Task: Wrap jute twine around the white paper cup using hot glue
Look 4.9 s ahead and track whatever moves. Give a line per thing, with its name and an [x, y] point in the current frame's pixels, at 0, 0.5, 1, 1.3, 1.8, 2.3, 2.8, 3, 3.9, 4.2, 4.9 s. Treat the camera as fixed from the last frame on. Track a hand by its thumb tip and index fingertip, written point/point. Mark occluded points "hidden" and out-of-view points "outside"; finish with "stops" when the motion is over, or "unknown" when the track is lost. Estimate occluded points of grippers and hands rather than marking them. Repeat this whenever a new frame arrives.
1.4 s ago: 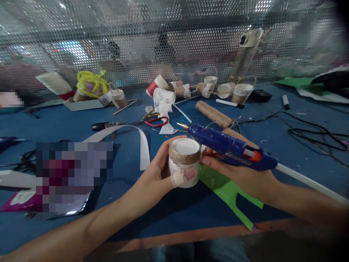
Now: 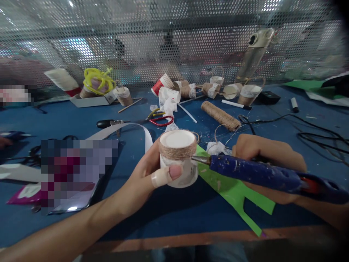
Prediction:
white paper cup with twine band: [178, 159] [177, 153] [175, 153] [175, 154] [176, 156] [174, 156] [174, 156] [176, 157] [183, 157] [183, 157] [185, 161]
blue hot glue gun: [267, 177] [264, 177] [263, 175] [263, 177] [265, 174] [264, 170] [261, 165] [263, 170] [249, 155] [255, 148] [245, 142]
left hand: [179, 166]/[187, 137] [181, 163]/[180, 135] [178, 159]/[180, 135] [177, 158]/[182, 135] [172, 159]/[183, 136] [171, 156]/[182, 135] [171, 158]/[181, 136] [171, 156]/[183, 136] [189, 158]/[189, 141] [187, 157]/[190, 141] [188, 162]/[190, 143]
right hand: [238, 171]/[250, 174] [235, 166]/[248, 173] [237, 165]/[252, 170] [238, 168]/[251, 172] [237, 167]/[253, 170] [234, 166]/[254, 169] [231, 161]/[251, 168] [232, 166]/[254, 171] [208, 182]/[223, 162] [214, 161]/[226, 153] [209, 160]/[215, 162]

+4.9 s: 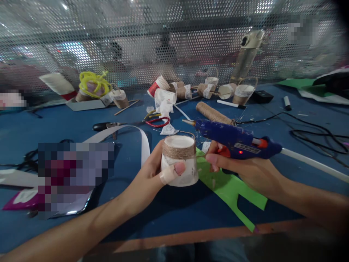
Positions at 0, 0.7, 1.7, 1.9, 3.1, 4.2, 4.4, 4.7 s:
white paper cup with twine band: [180, 161] [184, 166] [185, 167] [186, 167] [183, 165] [170, 157] stops
blue hot glue gun: [236, 140] [231, 140] [232, 140] [233, 139] [229, 148] [251, 168] [249, 168] [250, 172]
left hand: [182, 162]/[185, 144] [183, 168]/[189, 146] [186, 169]/[190, 152] [187, 168]/[190, 152] [194, 166]/[185, 141] [175, 162]/[175, 136] [175, 164]/[174, 136] [178, 164]/[172, 134]
right hand: [202, 160]/[209, 161] [201, 160]/[206, 160] [201, 159]/[212, 158] [202, 157]/[213, 157] [198, 162]/[208, 155] [221, 171]/[232, 172] [219, 169]/[234, 171] [225, 168]/[237, 169]

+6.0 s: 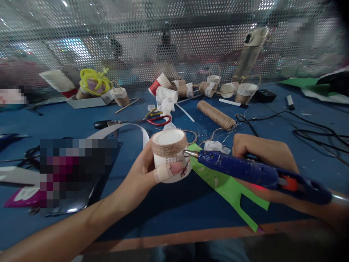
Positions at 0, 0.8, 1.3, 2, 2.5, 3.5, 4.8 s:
blue hot glue gun: [255, 173] [253, 166] [252, 176] [255, 171] [254, 166] hidden [262, 130]
left hand: [180, 165]/[178, 136] [179, 164]/[178, 138] [184, 163]/[178, 136] [177, 158]/[182, 140] [173, 156]/[181, 138] [170, 147]/[182, 138] [185, 157]/[184, 142]

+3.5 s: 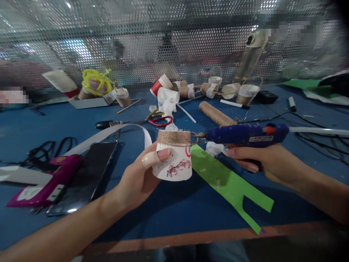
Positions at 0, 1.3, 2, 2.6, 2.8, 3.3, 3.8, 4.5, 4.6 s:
white paper cup with twine band: [173, 156] [180, 158] [182, 162] [185, 165] [186, 166] [189, 171] [192, 170] [188, 163] [187, 161]
blue hot glue gun: hidden [266, 131] [248, 133] [242, 135] [239, 136] [234, 140] [233, 139] [240, 139] [240, 139]
left hand: [173, 148]/[184, 139] [188, 157]/[186, 143] [188, 158]/[190, 144] [191, 163]/[196, 148] [191, 166]/[196, 149] [191, 173]/[197, 152] [192, 172]/[198, 149] [182, 150]/[183, 134] [177, 147]/[182, 132]

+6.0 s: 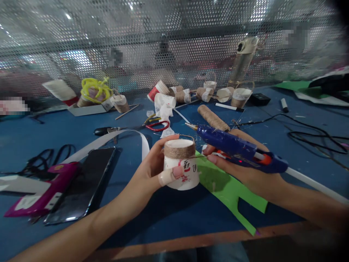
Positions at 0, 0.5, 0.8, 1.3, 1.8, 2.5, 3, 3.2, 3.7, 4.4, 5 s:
white paper cup with twine band: [181, 164] [179, 161] [179, 163] [174, 160] [171, 158] [171, 157] [170, 159] [169, 159] [170, 160] [179, 162] [180, 163]
blue hot glue gun: [237, 148] [256, 160] [246, 162] [254, 172] [253, 171] [249, 176] [253, 174] [252, 171] [246, 158] [232, 148] [237, 142]
spool of jute twine: [213, 119] [224, 119] stops
left hand: [183, 166]/[180, 139] [185, 166]/[178, 139] [184, 167]/[178, 140] [176, 163]/[171, 134] [176, 164]/[169, 134] [182, 163]/[169, 133] [168, 161]/[169, 132] [167, 160]/[167, 130] [169, 156]/[171, 130] [180, 163]/[178, 138] [185, 165]/[180, 138]
right hand: [206, 160]/[215, 152] [213, 164]/[227, 158] [211, 171]/[222, 165] [226, 169]/[238, 170] [226, 165]/[239, 168] [229, 165]/[241, 170] [231, 164]/[242, 168] [230, 162]/[242, 166] [225, 157]/[239, 162] [202, 168]/[206, 156] [204, 154]/[212, 159]

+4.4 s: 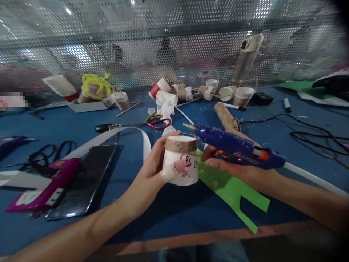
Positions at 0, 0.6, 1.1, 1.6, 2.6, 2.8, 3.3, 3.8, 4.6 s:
white paper cup with twine band: [181, 160] [182, 160] [181, 160] [180, 160] [181, 161] [182, 161] [184, 164] [186, 166] [189, 167]
blue hot glue gun: [236, 146] [241, 140] [249, 140] [249, 148] [246, 149] [242, 143] [234, 141] [234, 141] [234, 145]
left hand: [183, 160]/[180, 135] [187, 163]/[182, 136] [188, 163]/[179, 137] [190, 162]/[180, 138] [187, 161]/[180, 138] [188, 162]/[181, 139] [189, 164]/[183, 139] [192, 168]/[187, 142] [191, 163]/[191, 140]
right hand: [205, 166]/[209, 154] [207, 152]/[215, 157] [211, 152]/[215, 154] [208, 159]/[220, 155] [209, 156]/[222, 153] [207, 155]/[216, 153] [205, 156]/[211, 155] [204, 156]/[212, 151] [206, 154]/[219, 155]

